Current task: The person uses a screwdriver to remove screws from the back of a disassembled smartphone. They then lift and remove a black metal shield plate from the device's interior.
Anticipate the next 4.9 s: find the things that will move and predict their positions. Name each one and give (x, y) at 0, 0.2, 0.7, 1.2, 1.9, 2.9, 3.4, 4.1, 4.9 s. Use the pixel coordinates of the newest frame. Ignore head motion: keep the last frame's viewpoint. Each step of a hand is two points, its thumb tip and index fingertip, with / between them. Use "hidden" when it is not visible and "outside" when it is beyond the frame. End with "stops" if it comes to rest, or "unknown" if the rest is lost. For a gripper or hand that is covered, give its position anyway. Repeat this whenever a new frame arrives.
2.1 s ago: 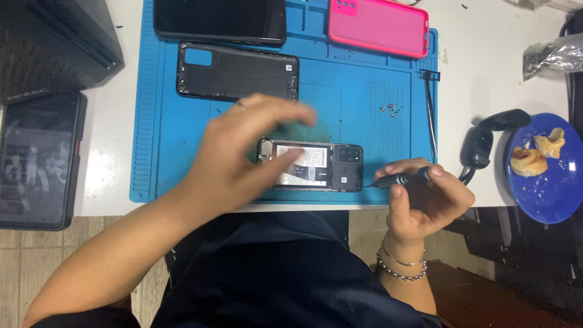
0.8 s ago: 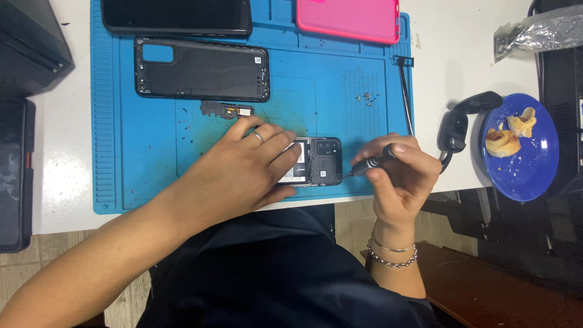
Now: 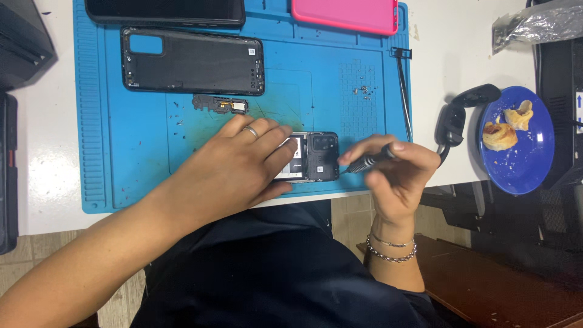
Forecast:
black precision screwdriver: (366, 162) (371, 161) (369, 162) (367, 165) (369, 164) (373, 164) (372, 162) (372, 156) (371, 108)
right hand: (368, 174)/(393, 150) (361, 167)/(401, 149) (370, 170)/(395, 150) (356, 187)/(396, 152) (353, 183)/(401, 152) (380, 166)/(407, 148) (359, 174)/(405, 149) (361, 165)/(403, 141) (366, 108)/(417, 99)

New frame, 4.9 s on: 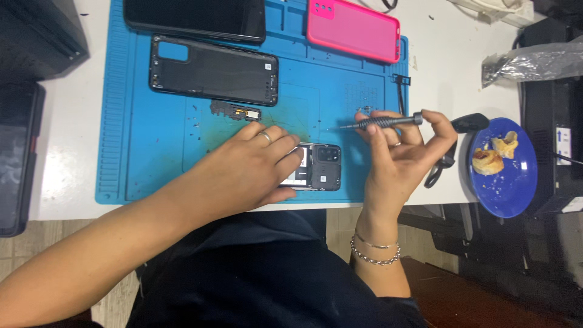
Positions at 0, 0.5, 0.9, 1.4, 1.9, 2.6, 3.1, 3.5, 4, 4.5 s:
black precision screwdriver: (378, 122) (375, 119) (373, 178) (363, 182) (362, 186) (360, 187) (353, 193) (357, 194) stops
right hand: (374, 122)/(420, 117) (372, 119)/(420, 115) (367, 182)/(410, 173) (357, 186)/(395, 177) (359, 189)/(393, 180) (352, 190)/(389, 181) (329, 205)/(386, 196) (347, 196)/(387, 197) stops

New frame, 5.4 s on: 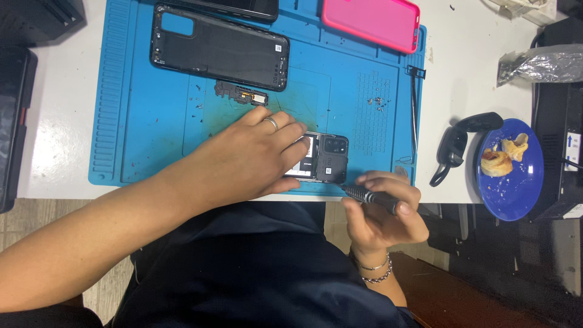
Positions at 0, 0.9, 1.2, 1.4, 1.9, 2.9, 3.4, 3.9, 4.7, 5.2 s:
black precision screwdriver: (365, 195) (369, 193) (370, 193) (371, 189) (372, 189) (372, 191) (370, 191) (367, 158) (369, 172) (361, 215)
right hand: (349, 199)/(403, 208) (364, 198)/(407, 201) (369, 196)/(409, 200) (362, 190)/(411, 196) (361, 199)/(412, 196) (362, 191)/(409, 200) (363, 194)/(408, 200) (361, 163)/(400, 135) (363, 177)/(404, 163) (346, 211)/(400, 239)

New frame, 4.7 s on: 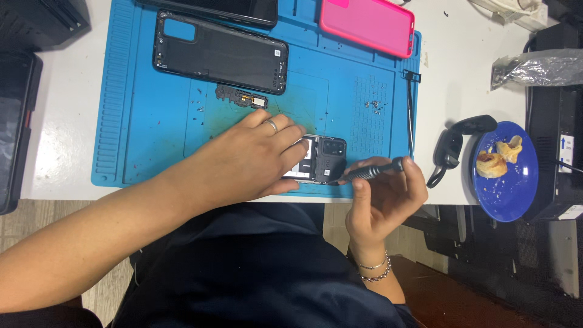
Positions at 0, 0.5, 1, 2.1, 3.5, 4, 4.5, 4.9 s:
black precision screwdriver: (368, 171) (361, 214) (330, 226) (330, 221) (370, 194) (370, 194) (368, 196) (365, 198)
right hand: (362, 176)/(402, 163) (345, 211)/(399, 236) (324, 224)/(329, 233) (326, 224)/(328, 237) (358, 197)/(408, 202) (357, 197)/(409, 202) (356, 199)/(406, 205) (364, 200)/(402, 207)

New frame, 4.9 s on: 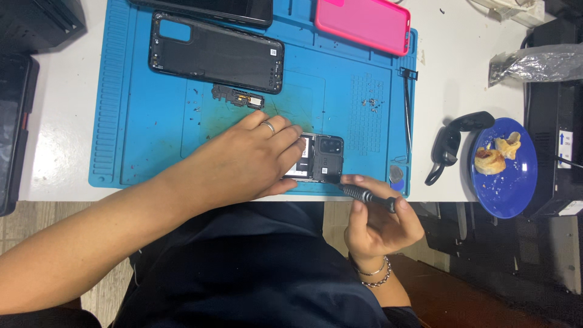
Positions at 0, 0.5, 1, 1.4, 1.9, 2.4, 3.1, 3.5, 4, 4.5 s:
right hand: (361, 198)/(399, 203) (357, 200)/(400, 199) (371, 196)/(397, 202) (363, 202)/(399, 198) (365, 195)/(402, 200) (354, 196)/(407, 196) (361, 193)/(397, 189) (351, 188)/(398, 189) stops

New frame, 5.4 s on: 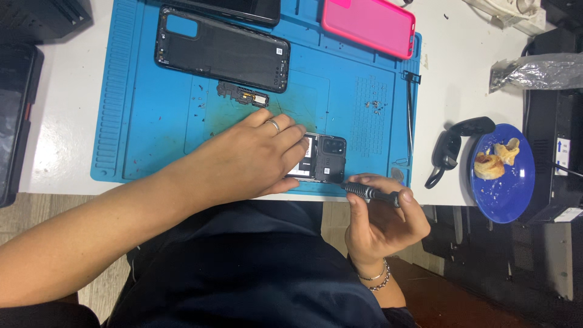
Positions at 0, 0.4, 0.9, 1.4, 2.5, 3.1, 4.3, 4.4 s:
black precision screwdriver: (365, 191) (367, 167) (341, 135) (375, 191) (335, 226) (351, 221) (369, 202) (367, 197)
left hand: (298, 184)/(299, 141) (298, 184)/(300, 140) (297, 184)/(298, 141) (299, 182)/(304, 140) (306, 181)/(323, 167) (305, 182)/(323, 168) (300, 177)/(319, 163) (303, 179)/(319, 163)
right hand: (355, 191)/(403, 198) (356, 171)/(398, 151) (331, 144)/(356, 101) (362, 189)/(427, 197) (337, 238)/(333, 211) (338, 217)/(371, 237) (353, 205)/(410, 201) (351, 203)/(403, 199)

